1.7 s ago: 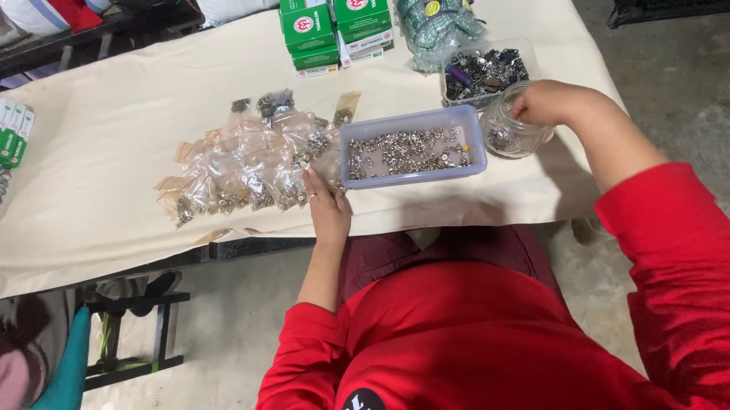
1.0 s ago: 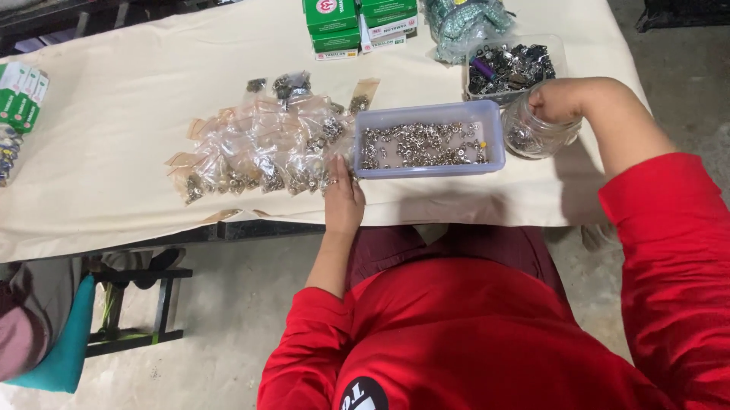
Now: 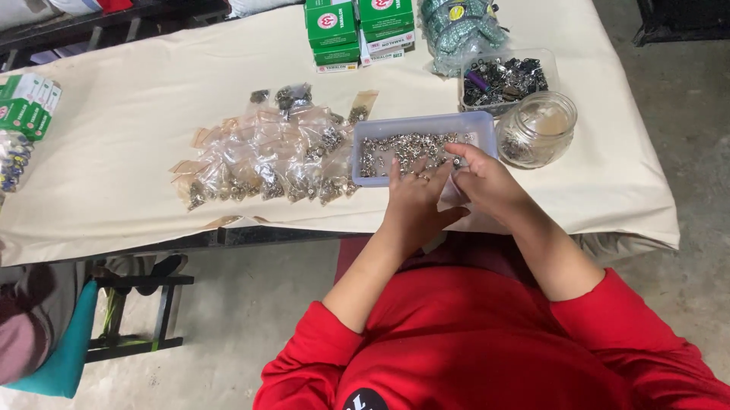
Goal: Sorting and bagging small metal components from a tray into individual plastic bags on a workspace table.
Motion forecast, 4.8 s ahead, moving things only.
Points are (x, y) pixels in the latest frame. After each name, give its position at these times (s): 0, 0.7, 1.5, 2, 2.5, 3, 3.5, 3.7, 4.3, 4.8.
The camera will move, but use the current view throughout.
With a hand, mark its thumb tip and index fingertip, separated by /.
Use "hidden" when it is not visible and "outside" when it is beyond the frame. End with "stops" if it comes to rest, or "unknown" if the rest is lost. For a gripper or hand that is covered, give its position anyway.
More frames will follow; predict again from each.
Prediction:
small clear plastic bag: (453, 191) (437, 223) (441, 208) (433, 232) (423, 260) (421, 251) (403, 223) (396, 221) stops
left hand: (464, 213)/(449, 163) (436, 211)/(448, 195) (425, 206)/(420, 200) (438, 222)/(442, 222) (440, 257)/(453, 246) (434, 263)/(446, 245) (401, 216)/(415, 203) (391, 210)/(409, 198) stops
right hand: (460, 177)/(444, 150) (442, 196)/(426, 185) (453, 193)/(444, 178) (438, 223)/(432, 216) (441, 269)/(438, 272) (440, 254)/(435, 252) (366, 154)/(369, 167) (355, 162)/(366, 179) (447, 165)/(459, 172) (421, 161)/(404, 156)

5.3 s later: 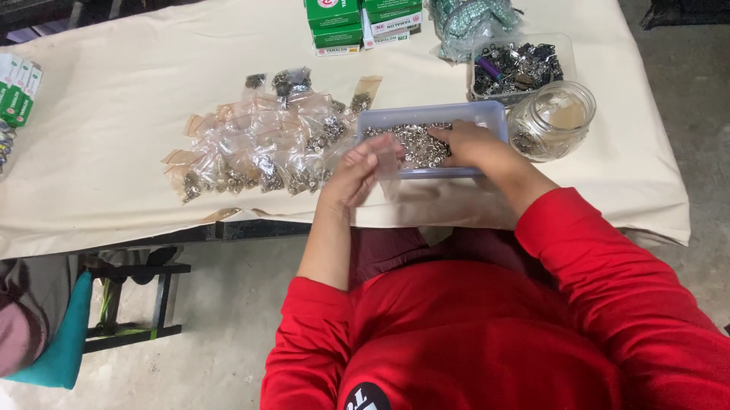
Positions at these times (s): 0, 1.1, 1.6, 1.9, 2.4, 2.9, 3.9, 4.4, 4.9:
small clear plastic bag: (387, 166) (409, 142) stops
handful of small metal components: (437, 148) (451, 133) (448, 141) (442, 136) (436, 140) (435, 138) (431, 135) stops
left hand: (378, 156)/(389, 136) (419, 157)/(408, 128) (416, 159)/(409, 132) stops
right hand: (441, 166)/(431, 133) (452, 118)/(446, 118) (448, 134)/(441, 125) (435, 131)/(429, 122) (429, 134)/(422, 129) stops

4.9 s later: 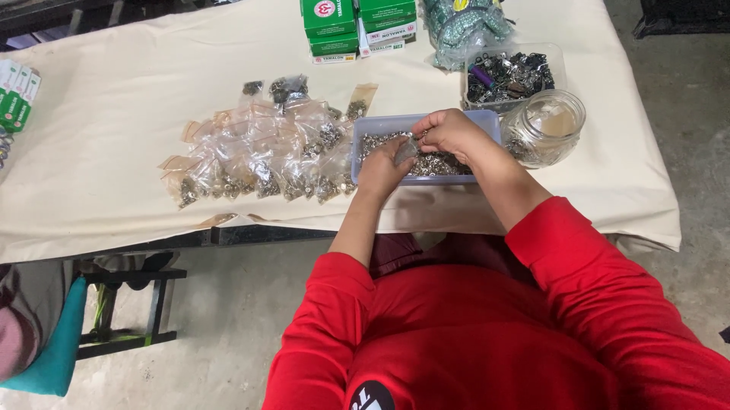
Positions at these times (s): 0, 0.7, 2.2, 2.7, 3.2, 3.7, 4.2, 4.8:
right hand: (422, 140)/(414, 130) (425, 138)/(415, 127) (425, 135)/(414, 129) (422, 139)/(412, 131) (425, 141)/(413, 128) (422, 138)/(410, 129) (424, 138)/(405, 126) (420, 137)/(397, 129)

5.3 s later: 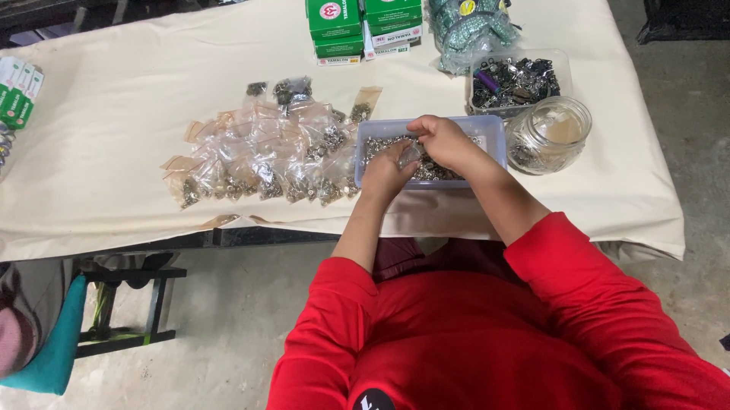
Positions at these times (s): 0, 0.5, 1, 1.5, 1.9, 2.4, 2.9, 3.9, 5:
handful of small metal components: hidden hidden hidden (446, 150) (437, 141) (430, 147) (428, 149) (426, 146) (423, 144)
right hand: (427, 140)/(407, 130) (433, 180)/(422, 165) (445, 168)/(443, 163) (448, 151)/(444, 139) (435, 138)/(431, 128) (429, 138)/(423, 132) (428, 144)/(421, 136) stops

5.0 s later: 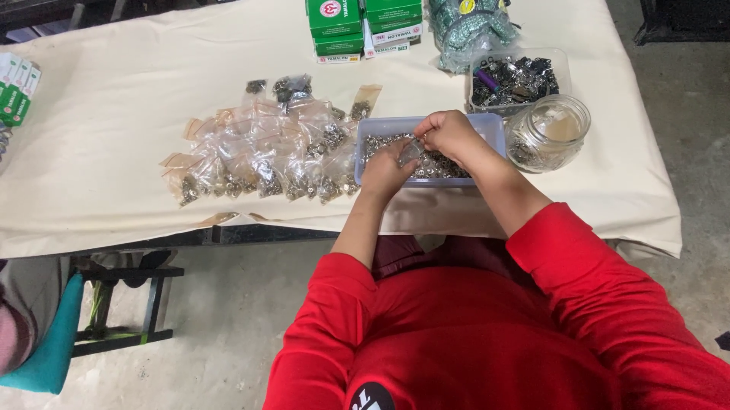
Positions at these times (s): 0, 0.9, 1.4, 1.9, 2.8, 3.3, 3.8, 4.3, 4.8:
small clear plastic bag: (411, 153) (411, 153) (410, 154) (411, 153) (410, 149) (422, 145) (333, 142) (314, 129) (318, 125)
left hand: (417, 163)/(410, 141) (417, 165)/(411, 142) (417, 165)/(411, 144) (417, 165)/(411, 142) (395, 129)/(391, 115) (433, 160)/(431, 139) (325, 145)/(327, 138) (314, 140)/(317, 134) (320, 150)/(307, 129)
right hand: (427, 141)/(416, 132) (429, 139)/(415, 132) (428, 141)/(414, 128) (420, 108)/(407, 118) (424, 131)/(420, 130) (426, 129)/(429, 91) (486, 174)/(487, 150) (546, 219)/(542, 203) (551, 225)/(547, 209)

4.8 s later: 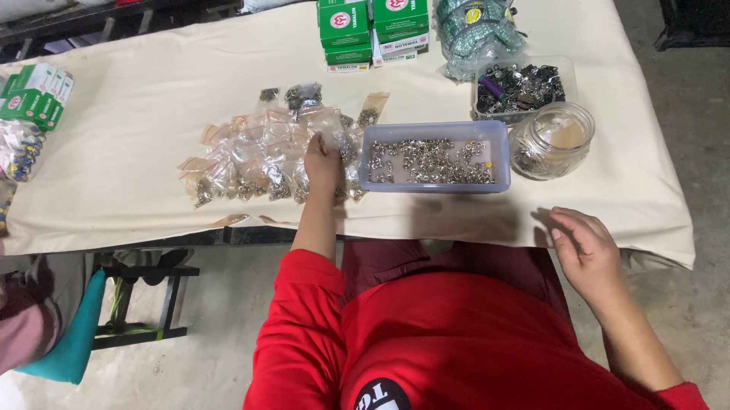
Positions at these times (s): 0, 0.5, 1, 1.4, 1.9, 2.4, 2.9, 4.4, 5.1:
small clear plastic bag: hidden hidden hidden hidden hidden (560, 132) (598, 92) (432, 233) (434, 250)
left hand: (329, 155)/(317, 134) (363, 173)/(329, 148) (364, 209)/(370, 200) (376, 213)/(375, 204) (380, 215)/(378, 205) (377, 215)/(378, 206) (377, 215)/(377, 206) (438, 209)/(430, 203) (440, 238)/(465, 252)
right hand: (556, 231)/(552, 215) (542, 224)/(532, 211) (555, 134)/(545, 136) (541, 164)/(537, 153) (542, 158)/(540, 149) (569, 127)/(546, 125) (615, 83)/(612, 67) (449, 220)/(439, 206) (454, 239)/(447, 233)

